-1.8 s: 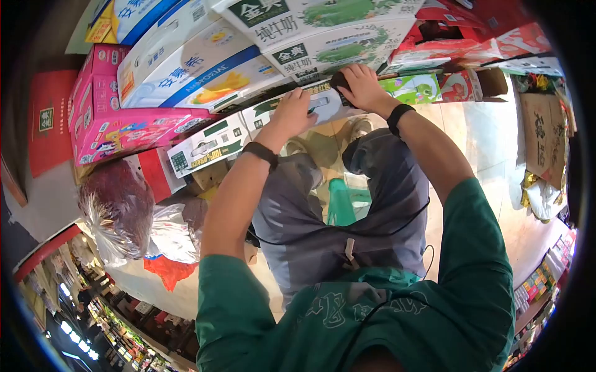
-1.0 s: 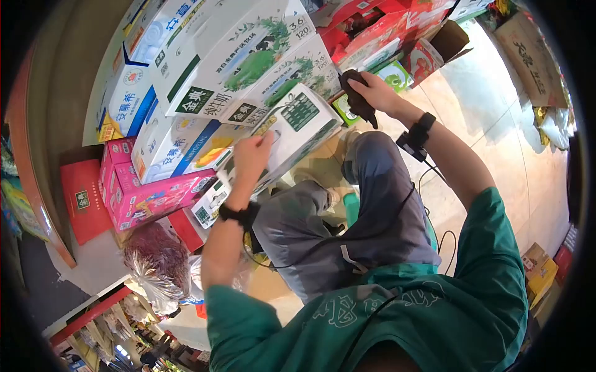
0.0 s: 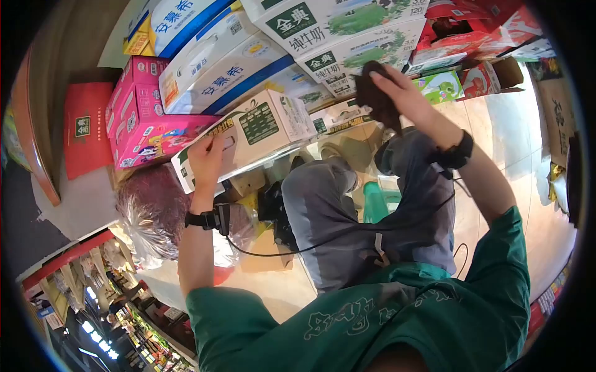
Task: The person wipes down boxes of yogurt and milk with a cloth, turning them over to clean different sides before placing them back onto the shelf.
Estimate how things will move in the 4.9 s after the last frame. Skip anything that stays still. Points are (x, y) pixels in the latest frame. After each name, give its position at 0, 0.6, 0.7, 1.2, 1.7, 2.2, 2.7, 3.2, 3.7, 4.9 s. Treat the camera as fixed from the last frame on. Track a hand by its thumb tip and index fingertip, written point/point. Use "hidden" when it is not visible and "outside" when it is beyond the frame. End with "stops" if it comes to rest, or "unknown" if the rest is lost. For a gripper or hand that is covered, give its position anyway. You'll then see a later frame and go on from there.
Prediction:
dark brown cloth: (377, 95) (305, 120) (310, 119) (275, 111) (295, 110) (304, 112) (280, 111) (318, 115) (291, 149) (272, 136)
white and green milk box: (240, 138) (236, 139) (239, 139) (236, 140) (232, 140) (229, 142) (228, 145) (237, 174) (245, 183) (239, 174)
left hand: (220, 136)/(217, 150) (224, 137)/(220, 150) (224, 136)/(220, 148) (223, 135)/(219, 149) (221, 137)/(218, 149) (221, 137)/(218, 149) (213, 136)/(213, 153) (229, 166)/(219, 180) (251, 195)/(244, 203) (238, 175)/(229, 184)
right hand: (374, 72)/(367, 74) (302, 103)/(296, 100) (306, 104)/(300, 104) (272, 100)/(268, 85) (288, 94)/(283, 88) (298, 98)/(294, 96) (272, 100)/(271, 91) (315, 99)/(306, 99) (275, 146)/(274, 144) (261, 137)/(260, 141)

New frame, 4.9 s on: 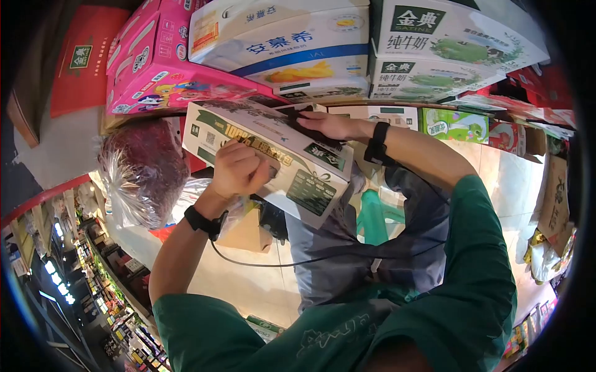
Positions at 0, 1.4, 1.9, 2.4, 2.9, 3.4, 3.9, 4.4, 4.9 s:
dark brown cloth: (307, 123) (409, 166) (512, 177) (526, 192) (530, 197) (524, 195) (523, 191) (520, 191) (511, 187)
white and green milk box: (267, 163) (267, 156) (271, 152) (388, 151) (402, 121) (383, 112) (381, 112) (381, 114) (378, 118)
left hand: (265, 163)/(251, 172) (268, 151)/(253, 163) (270, 135)/(255, 156) (434, 149)/(403, 161) (434, 118)/(413, 125) (404, 103)/(388, 112) (400, 107)/(386, 116) (401, 109)/(387, 116) (402, 107)/(389, 105)
right hand: (297, 121)/(290, 124) (428, 140)/(403, 132) (531, 168)/(522, 150) (541, 186)/(536, 169) (543, 195)/(539, 180) (539, 190)/(533, 177) (539, 187)/(532, 175) (535, 185)/(528, 173) (526, 181)/(520, 169)

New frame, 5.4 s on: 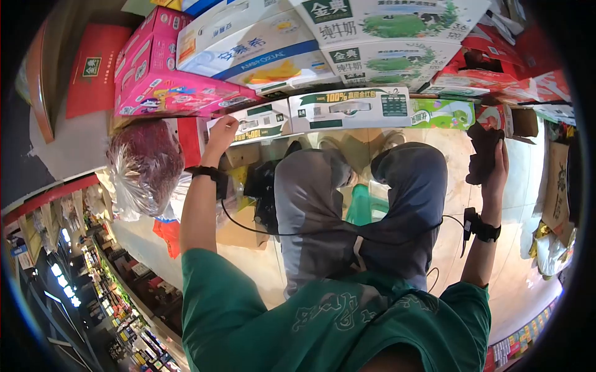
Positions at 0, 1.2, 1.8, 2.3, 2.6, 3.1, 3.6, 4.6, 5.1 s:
dark brown cloth: (483, 152) (463, 147) (472, 148) (470, 135) (463, 107) (364, 90) (432, 86) (397, 96) (319, 105)
white and green milk box: (251, 124) (228, 132) (275, 118) (348, 95) (335, 96) (327, 96) (329, 95) (327, 94) (319, 99)
left hand: (237, 122)/(236, 122) (218, 125)/(210, 138) (223, 103)/(217, 126) (356, 88)/(343, 96) (287, 97)/(276, 67) (271, 96)/(261, 78) (272, 96)/(259, 77) (270, 94)/(259, 79) (249, 90)/(257, 77)
right hand: (500, 141)/(491, 133) (480, 134)/(470, 123) (493, 140)/(484, 124) (496, 126)/(481, 108) (491, 101)/(475, 77) (352, 105)/(355, 73) (453, 79)/(435, 54) (407, 89)/(413, 65) (317, 141)/(297, 132)

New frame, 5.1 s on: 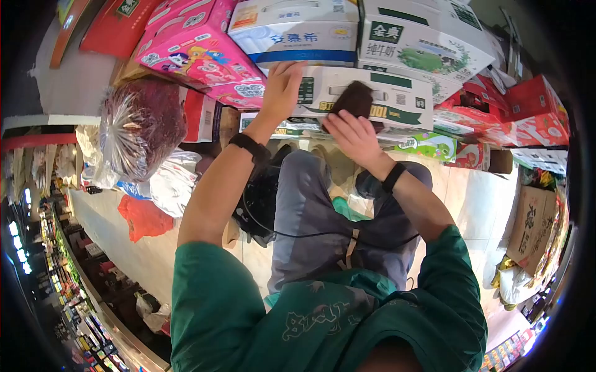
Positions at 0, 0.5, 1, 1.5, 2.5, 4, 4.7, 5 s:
dark brown cloth: (352, 102) (289, 135) (407, 127) (325, 95) (383, 106) (283, 125) (272, 96) (293, 102)
left hand: (300, 72)/(305, 64) (301, 72)/(304, 66) (304, 74)/(304, 68) (302, 74)/(304, 67) (298, 72)/(296, 58) (296, 108)/(300, 98) (280, 73)/(285, 67) (291, 73)/(294, 59)
right hand: (340, 133)/(328, 119) (300, 142)/(294, 135) (401, 143)/(402, 114) (318, 104)/(316, 79) (380, 101)/(383, 78) (378, 88)/(389, 72) (380, 88)/(392, 74) (379, 86)/(393, 75)

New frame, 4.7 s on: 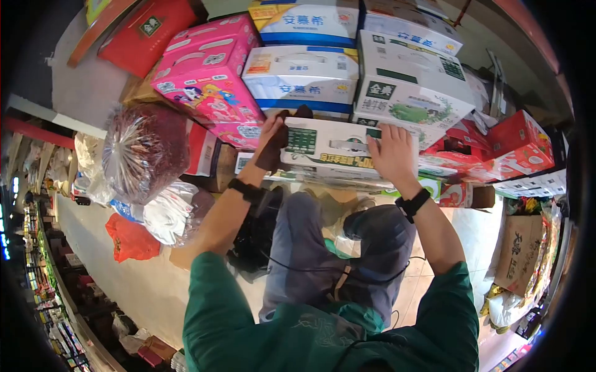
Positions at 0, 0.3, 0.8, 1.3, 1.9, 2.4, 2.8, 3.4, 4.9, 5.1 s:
dark brown cloth: (277, 141) (296, 149) (314, 141) (317, 151) (299, 148) (286, 146) (276, 144) (301, 132) (452, 216) (450, 223)
white and green milk box: (346, 147) (351, 147) (357, 149) (353, 148) (349, 148) (347, 147) (356, 149) (366, 146) (375, 154) (371, 150)
left hand: (286, 121)/(290, 116) (296, 122)/(300, 110) (339, 133)/(343, 118) (319, 123)/(317, 120) (278, 126)/(287, 130) (283, 148)/(292, 151) (266, 134)/(267, 129) (334, 140)/(338, 125) (373, 144)/(358, 151) (359, 128)/(344, 138)
right hand: (372, 139)/(383, 127) (371, 138)/(384, 128) (373, 138)/(383, 128) (380, 135)/(384, 127) (379, 135)/(384, 129) (380, 134)/(384, 129) (381, 136)/(386, 130) (381, 136)/(387, 129) (460, 219)/(465, 209) (457, 227)/(462, 217)

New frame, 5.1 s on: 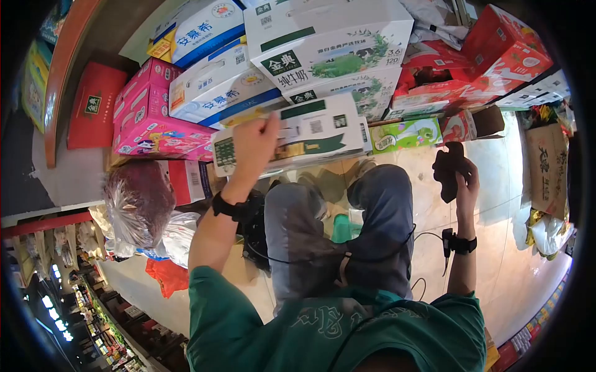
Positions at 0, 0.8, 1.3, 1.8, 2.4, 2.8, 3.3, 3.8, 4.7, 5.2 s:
dark brown cloth: (450, 170) (442, 164) (437, 165) (434, 163) (436, 164) (437, 166) (426, 158) (453, 172) (474, 196) (461, 127)
white and green milk box: (289, 136) (219, 167) (214, 167) (203, 165) (214, 167) (233, 164) (232, 166) (227, 167) stops
left hand: (275, 116)/(268, 131) (172, 160)/(177, 178) (171, 158)/(176, 176) (171, 151)/(178, 166) (195, 151)/(199, 166) (223, 150)/(223, 161) (227, 157)/(225, 159) (284, 172)/(283, 137) (285, 172)/(287, 131) (290, 167)/(287, 135)
right hand: (459, 173)/(464, 159) (451, 167)/(456, 152) (447, 168)/(452, 153) (445, 166)/(450, 152) (445, 166)/(450, 152) (447, 170)/(452, 155) (436, 163)/(440, 149) (463, 176)/(469, 165) (485, 205)/(496, 183) (479, 132)/(478, 113)

